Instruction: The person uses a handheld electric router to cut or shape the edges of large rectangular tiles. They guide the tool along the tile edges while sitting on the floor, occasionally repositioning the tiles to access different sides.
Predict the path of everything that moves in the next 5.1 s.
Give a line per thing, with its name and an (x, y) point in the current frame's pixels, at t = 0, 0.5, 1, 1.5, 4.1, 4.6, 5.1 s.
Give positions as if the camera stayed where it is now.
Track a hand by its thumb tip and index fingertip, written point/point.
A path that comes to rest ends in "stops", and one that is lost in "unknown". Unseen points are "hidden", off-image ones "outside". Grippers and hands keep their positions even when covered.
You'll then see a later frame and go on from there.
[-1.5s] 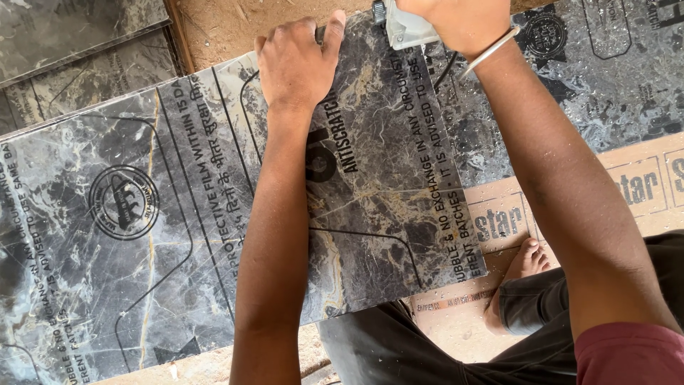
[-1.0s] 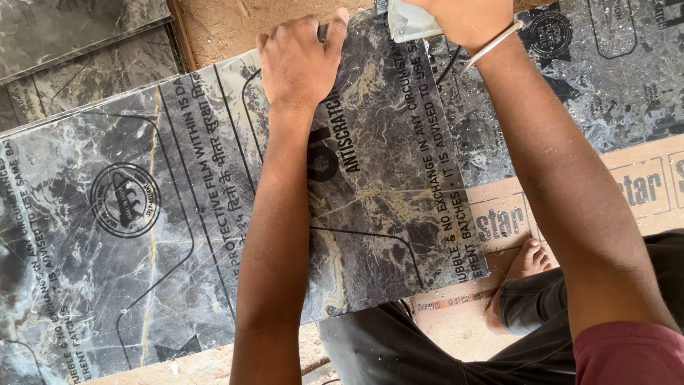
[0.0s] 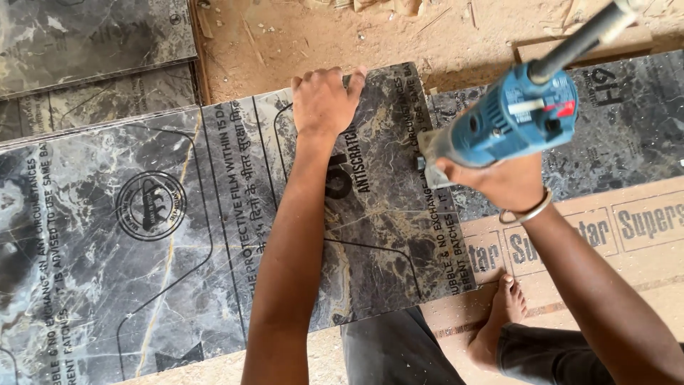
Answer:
blue handheld electric router: (500, 120) (499, 110) (488, 89) (480, 73) hidden hidden (425, 49)
large dark marble-patterned tile: (208, 227) (209, 226) (209, 235) (209, 235) (222, 222) stops
left hand: (363, 70)/(338, 92) (362, 70)/(338, 94) (432, 50)/(431, 62) (400, 16)/(403, 20) (304, 81)/(309, 67) (306, 85)/(316, 70) (291, 89)/(305, 75)
right hand: (436, 162)/(458, 126) (433, 155)/(457, 114) (428, 141)/(446, 110) (424, 124)/(448, 85) unknown

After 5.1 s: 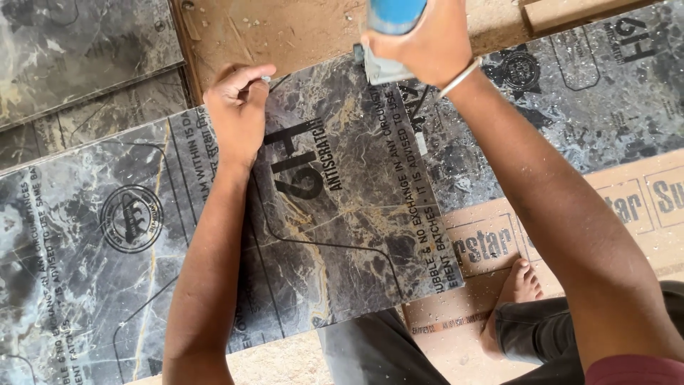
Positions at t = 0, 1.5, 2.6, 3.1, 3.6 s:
blue handheld electric router: (391, 21) (447, 48) outside outside outside
left hand: (258, 84)/(270, 67) (255, 81)/(269, 78) (251, 87)/(263, 85) (237, 82)/(249, 85) (257, 83)/(261, 83)
right hand: (371, 38)/outside (390, 113)/(420, 50) (338, 13)/outside unknown

